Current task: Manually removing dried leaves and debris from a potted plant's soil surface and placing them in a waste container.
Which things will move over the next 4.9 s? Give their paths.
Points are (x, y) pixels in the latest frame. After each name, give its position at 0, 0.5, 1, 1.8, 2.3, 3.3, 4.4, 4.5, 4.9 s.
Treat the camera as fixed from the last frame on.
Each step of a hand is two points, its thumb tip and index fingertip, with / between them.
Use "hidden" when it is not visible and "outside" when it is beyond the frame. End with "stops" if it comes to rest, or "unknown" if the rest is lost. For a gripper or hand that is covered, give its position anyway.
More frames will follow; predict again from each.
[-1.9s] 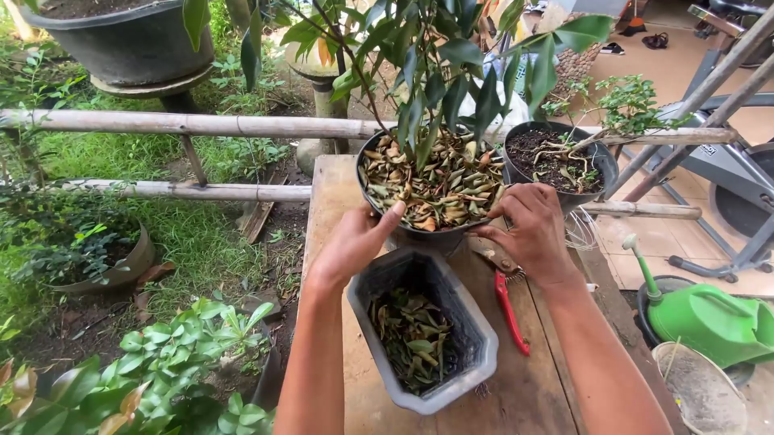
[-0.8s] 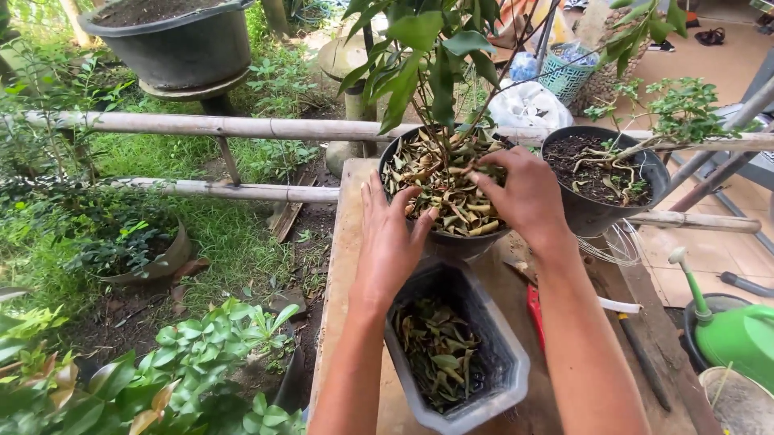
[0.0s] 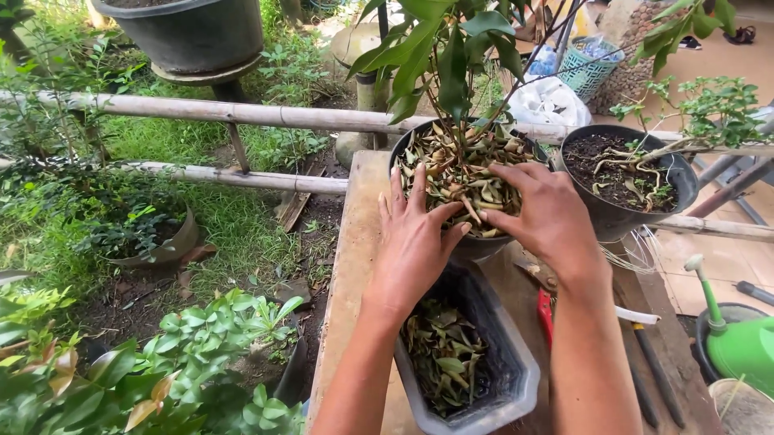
left hand: (469, 227)/(461, 212) (471, 225)/(453, 205) (469, 224)/(456, 216) (468, 222)/(457, 219) (457, 214)/(457, 209) (419, 198)/(419, 188) (462, 223)/(456, 206) stops
right hand: (480, 213)/(492, 168) (481, 196)/(504, 158) (495, 183)/(495, 154) (512, 177)/(514, 135) (518, 170)/(512, 153) (504, 200)/(494, 190) (476, 197)/(472, 189) (477, 197)/(475, 189) (476, 198)/(465, 161)

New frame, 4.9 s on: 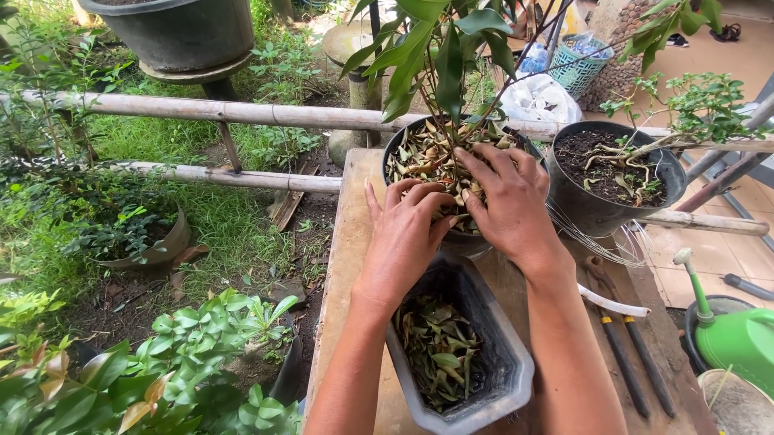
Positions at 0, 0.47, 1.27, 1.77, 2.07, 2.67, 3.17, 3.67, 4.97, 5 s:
left hand: (456, 219)/(451, 204) (455, 221)/(452, 204) (453, 208)/(453, 192) (447, 205)/(448, 195) (450, 213)/(451, 200) (432, 203)/(431, 193) (457, 219)/(445, 214) (467, 217)/(454, 217) (422, 236)/(413, 231) (420, 231)/(413, 223)
right hand: (469, 194)/(458, 157) (467, 193)/(462, 179) (495, 167)/(491, 164) (481, 180)/(480, 164) (477, 165)/(479, 161) (498, 213)/(487, 195) (485, 206)/(483, 174) (481, 222)/(490, 220) (480, 211)/(481, 193) (474, 208)/(472, 191)

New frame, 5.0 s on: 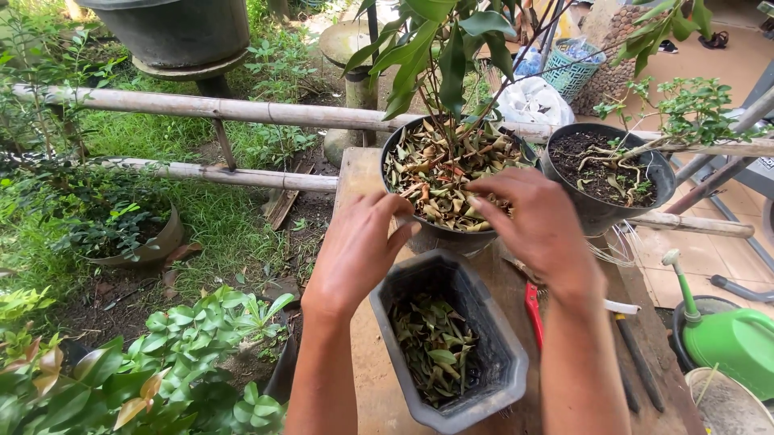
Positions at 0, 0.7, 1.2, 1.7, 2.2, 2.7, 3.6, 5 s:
rolled yellowish dried leaf: hidden (485, 224) (485, 224) (474, 241) hidden hidden hidden hidden
left hand: (417, 227)/(410, 219) (421, 207)/(420, 202) (421, 197)/(425, 189) (426, 210)/(421, 192) (428, 206)/(426, 199) (411, 205)/(418, 191) (413, 210)/(415, 197) (449, 236)/(445, 231)
right hand: (471, 205)/(468, 188) (446, 193)/(438, 184) (484, 187)/(475, 175) (490, 239)/(476, 225) (478, 219)/(469, 204) (435, 192)/(437, 188) (443, 176)/(446, 176) (523, 200)/(532, 181)

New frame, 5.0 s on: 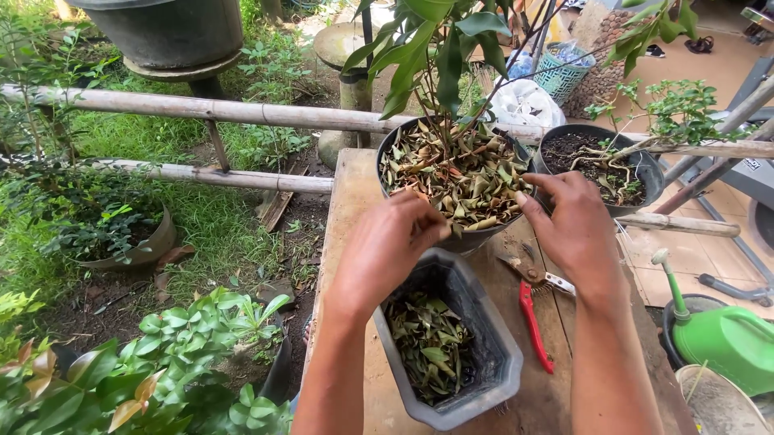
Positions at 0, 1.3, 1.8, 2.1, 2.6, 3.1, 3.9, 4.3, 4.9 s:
left hand: (447, 235)/(443, 230) (426, 241)/(419, 213) (431, 243)/(423, 214) (431, 243)/(423, 213) (431, 245)/(422, 213) (432, 232)/(424, 202) (446, 219)/(444, 188) (451, 226)/(449, 198) (451, 230)/(448, 199)
right hand: (519, 200)/(527, 182) (458, 162)/(471, 144) (461, 173)/(461, 164) (460, 198)/(475, 166) (456, 155)/(452, 128) (471, 183)/(468, 154) (487, 181)/(481, 167) (462, 194)/(468, 156) (479, 171)/(481, 151)

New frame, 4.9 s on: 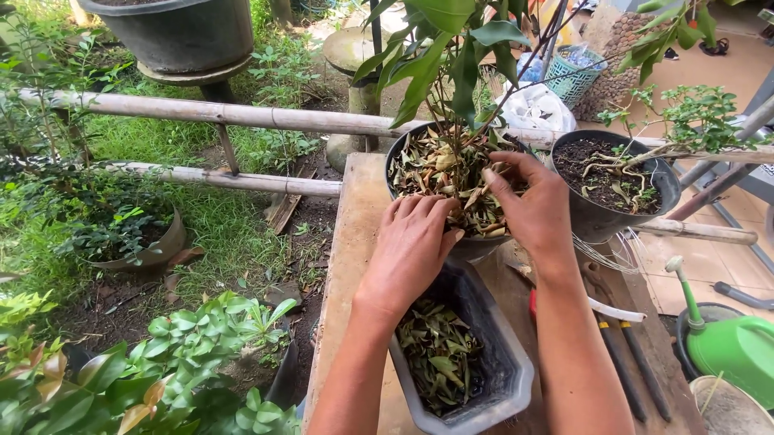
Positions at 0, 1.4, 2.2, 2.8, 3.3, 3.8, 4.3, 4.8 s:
small olive-green dried leaf: hidden hidden (475, 203) (458, 241) hidden hidden hidden hidden
left hand: (458, 237)/(455, 205) (459, 240)/(456, 205) (473, 210)/(473, 201) (448, 239)/(453, 240) (450, 253)/(446, 239) (443, 250)/(445, 235) (444, 254)/(440, 228) (446, 248)/(443, 221)
right hand: (487, 177)/(489, 157) (481, 191)/(475, 176) (480, 202)/(487, 190) (504, 180)/(499, 173) (516, 172)/(518, 174) (500, 197)/(496, 189) (463, 172)/(475, 170) (479, 164)/(483, 162)

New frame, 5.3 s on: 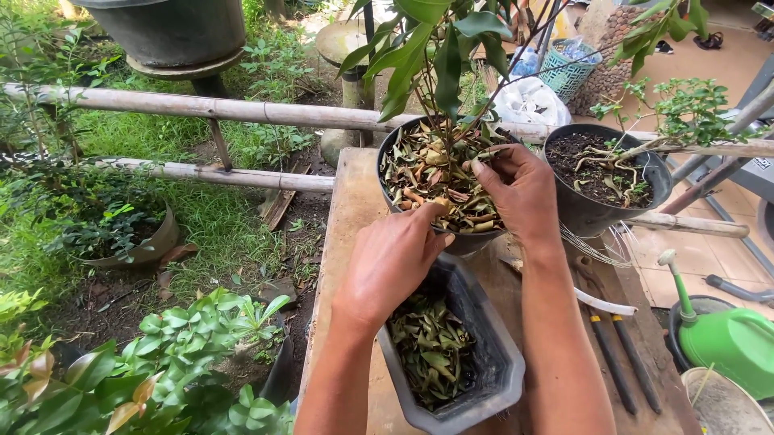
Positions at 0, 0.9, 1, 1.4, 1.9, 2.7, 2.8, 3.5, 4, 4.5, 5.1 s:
curled green dried leaf: (489, 153) (467, 234) (465, 232) hidden hidden hidden hidden hidden hidden hidden hidden
withered olive leaf piece: hidden hidden hidden hidden hidden hidden hidden hidden hidden (526, 175) (510, 188)
left hand: (440, 238)/(441, 213) (463, 251)/(458, 246) (461, 254)/(452, 254) (451, 292)/(427, 291) (421, 249)/(416, 235) (420, 247)/(419, 225) (422, 247)/(419, 225) (425, 248)/(422, 226) (430, 248)/(425, 226) stops
right hand: (471, 163)/(481, 154) (473, 244)/(461, 226) (470, 245)/(461, 227) (489, 241)/(472, 229) (469, 258)/(461, 248) (517, 186)/(509, 166) (512, 186)/(511, 165) (527, 169)/(529, 164) (535, 171)/(530, 159) (525, 177)/(524, 164) (525, 195)/(522, 171)

